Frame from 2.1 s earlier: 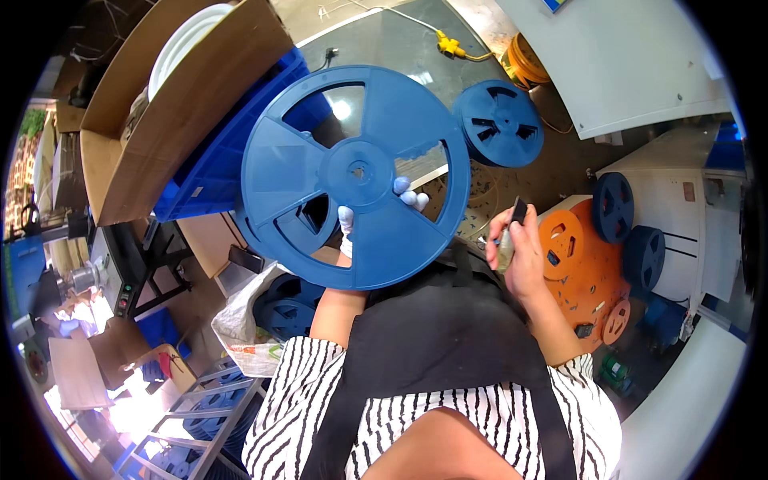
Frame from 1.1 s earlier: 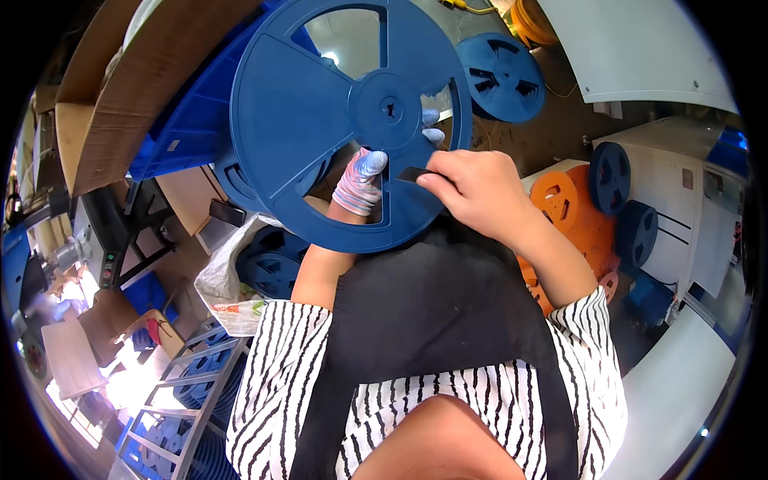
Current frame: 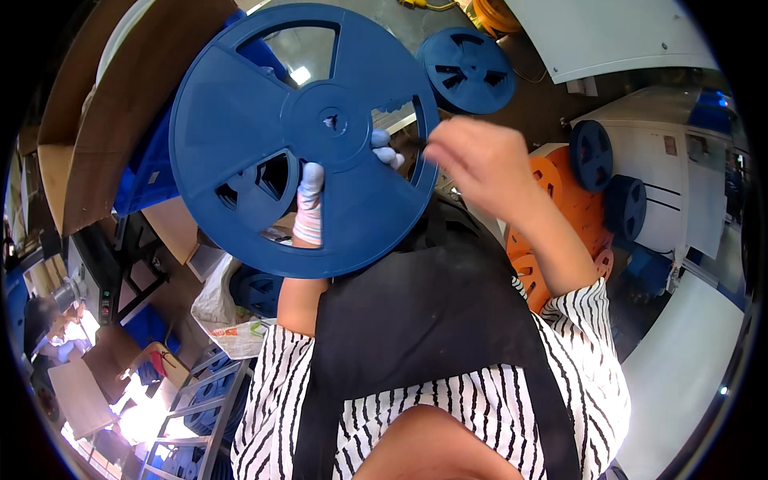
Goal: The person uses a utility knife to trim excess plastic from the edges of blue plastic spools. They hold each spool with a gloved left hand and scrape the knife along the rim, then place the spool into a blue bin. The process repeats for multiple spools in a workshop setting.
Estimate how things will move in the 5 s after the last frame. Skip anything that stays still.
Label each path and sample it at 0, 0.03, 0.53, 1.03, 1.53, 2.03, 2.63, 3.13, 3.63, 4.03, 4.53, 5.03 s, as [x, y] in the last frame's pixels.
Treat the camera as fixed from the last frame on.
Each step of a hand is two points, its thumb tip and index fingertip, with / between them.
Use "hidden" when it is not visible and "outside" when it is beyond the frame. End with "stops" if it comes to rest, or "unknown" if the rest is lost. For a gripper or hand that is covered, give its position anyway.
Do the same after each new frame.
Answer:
blue plastic spool: [331, 121] [324, 121] [346, 133] [368, 150] [369, 149] [367, 152] [372, 155] [368, 153] [372, 150] [375, 150] [372, 152] [380, 159]
utility knife blade: [414, 144] [430, 118] [409, 149] [422, 164] [431, 170] [434, 171] [449, 172] [448, 180] [444, 173] [442, 178] [428, 172] [430, 175]
left hand: [308, 163]/[373, 132] [299, 159]/[370, 131] [303, 159]/[378, 153] [336, 180]/[395, 177] [332, 180]/[390, 175] [329, 184]/[392, 179] [333, 186]/[397, 180] [332, 185]/[391, 180] [329, 185]/[392, 181] [328, 180]/[392, 180] [328, 176]/[394, 180] [338, 186]/[398, 185]
right hand: [430, 152]/[442, 147] [441, 140]/[448, 135] [437, 141]/[434, 139] [461, 168]/[452, 158] [465, 167]/[459, 159] [467, 175]/[461, 165] [471, 176]/[472, 170] [476, 186]/[474, 182] [468, 170]/[471, 169] [468, 167]/[467, 167] [458, 161]/[456, 161] [459, 168]/[465, 171]

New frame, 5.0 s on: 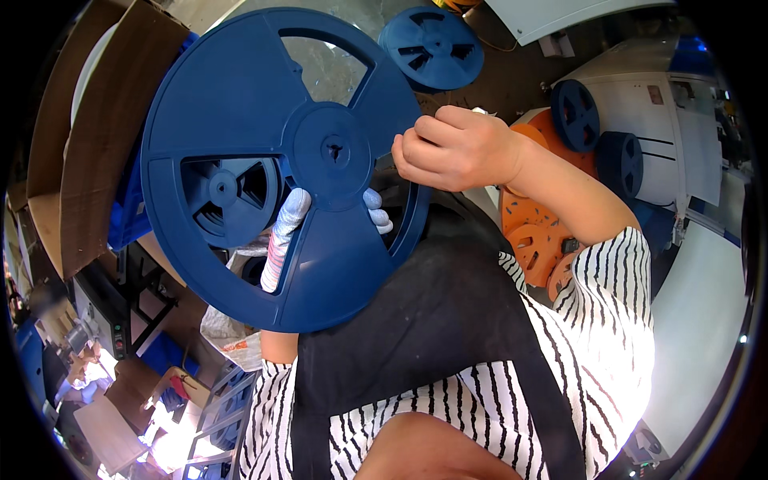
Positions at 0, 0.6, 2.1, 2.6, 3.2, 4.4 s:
blue plastic spool: [332, 151] [329, 149] [276, 165] [272, 166] [259, 168] [226, 185]
utility knife blade: [388, 157] [411, 150] [304, 206] [302, 212] [310, 213] [459, 101]
left hand: [293, 186]/[358, 173] [284, 188]/[353, 167] [335, 172]/[309, 112] [335, 175]/[307, 114] [322, 173]/[294, 113] [246, 219]/[215, 210]
right hand: [418, 145]/[423, 147] [435, 135]/[434, 129] [325, 207]/[364, 219] [322, 212]/[364, 217] [329, 212]/[369, 224] [470, 85]/[466, 88]

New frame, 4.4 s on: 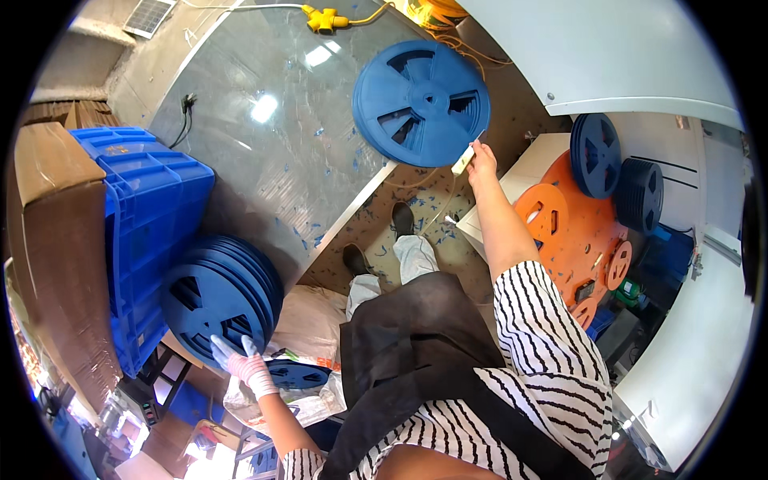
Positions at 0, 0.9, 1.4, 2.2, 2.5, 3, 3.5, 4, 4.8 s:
blue plastic spool: [214, 314] [214, 363] stops
blue plastic spool: [426, 102] [395, 165] [239, 292] [252, 327] [263, 330] [280, 331] [274, 339] [266, 300] [283, 316]
utility knife blade: [463, 160] [495, 306] [448, 377] [307, 390] [313, 388] [326, 385] [329, 386] [315, 442] [328, 453]
left hand: [243, 335]/[210, 333] [360, 281]/[334, 230] [232, 422]/[270, 360] [246, 462]/[294, 402] [259, 469]/[291, 403] [276, 474]/[300, 404] [272, 476]/[292, 414] [283, 471]/[280, 381] [305, 474]/[291, 396]
right hand: [475, 137]/[470, 142] [485, 313]/[491, 311] [450, 376]/[443, 374] [349, 385]/[338, 397] [351, 379]/[337, 389] [364, 378]/[352, 381] [368, 380]/[357, 385] [329, 448]/[337, 435] [347, 457]/[357, 448]

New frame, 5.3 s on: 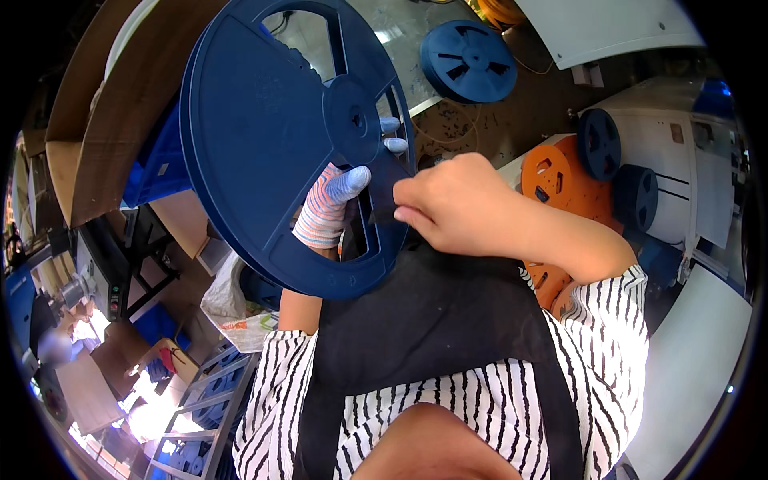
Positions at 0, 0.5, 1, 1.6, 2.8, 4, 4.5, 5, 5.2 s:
blue plastic spool: [354, 121] [274, 117] [299, 140] [317, 155] [254, 142] [257, 156] stops
blue plastic spool: [473, 60] [473, 60] [473, 60] [473, 60] [473, 60] [473, 60] [428, 109] [356, 86] [359, 118]
utility knife blade: [384, 216] [364, 147] [352, 197] [379, 251] [505, 163] [489, 121] [525, 153] [514, 122] [427, 165]
left hand: [368, 170]/[377, 119] [331, 106]/[283, 61] [323, 116]/[289, 69] [322, 129]/[292, 80] [289, 175]/[218, 150] [312, 195]/[283, 171] [418, 129]/[425, 67] [394, 116]/[395, 92] [380, 145]/[395, 112]
right hand: [406, 216]/[418, 208] [378, 145]/[400, 165] [375, 194]/[398, 188] [397, 244]/[423, 234] [498, 101]/[493, 123] [490, 103]/[496, 108] [519, 139]/[524, 140] [521, 118]/[505, 121] [441, 170]/[442, 170]

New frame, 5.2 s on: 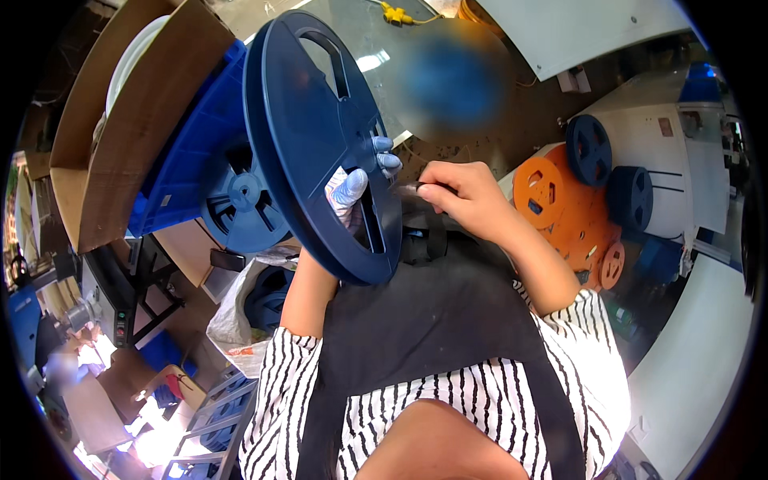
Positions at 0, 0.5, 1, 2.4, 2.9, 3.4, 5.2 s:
blue plastic spool: [348, 146] [344, 160] [319, 147] [338, 163] hidden hidden [276, 192]
utility knife blade: [409, 188] [383, 242] [404, 161] [415, 183] [410, 185] [417, 189] [266, 107]
left hand: [362, 174]/[378, 140] [357, 186]/[370, 146] [278, 163]/[360, 152] [299, 173]/[369, 172] unknown
right hand: [422, 191]/[424, 191] [400, 242]/[410, 237] [424, 163]/[432, 158] [451, 185]/[444, 178] [442, 183]/[436, 179] [446, 191]/[440, 184] [309, 102]/[321, 110]

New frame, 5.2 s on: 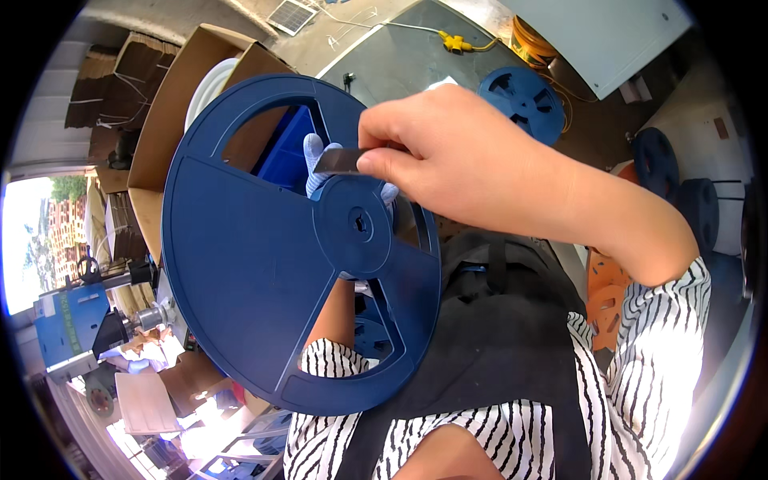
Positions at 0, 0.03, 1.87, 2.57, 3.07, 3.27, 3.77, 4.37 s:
blue plastic spool: [356, 223] [353, 224] [392, 220] [403, 220] [397, 220] [397, 220] [392, 219] [401, 220]
utility knife blade: [341, 161] [338, 167] [448, 228] [458, 233] [490, 248] [491, 251] [493, 254] [489, 246]
left hand: [397, 201]/[354, 146] [395, 201]/[352, 146] [343, 232]/[412, 227] [349, 232]/[423, 233] [344, 232]/[418, 233] [342, 234]/[416, 234] [338, 237]/[415, 235] [348, 240]/[425, 232]
right hand: [378, 157]/[390, 161] [374, 164]/[386, 172] [486, 217]/[487, 217] [492, 221]/[497, 221] [516, 243]/[519, 239] [517, 248]/[520, 243] [516, 242]/[520, 241] [513, 233]/[516, 235]

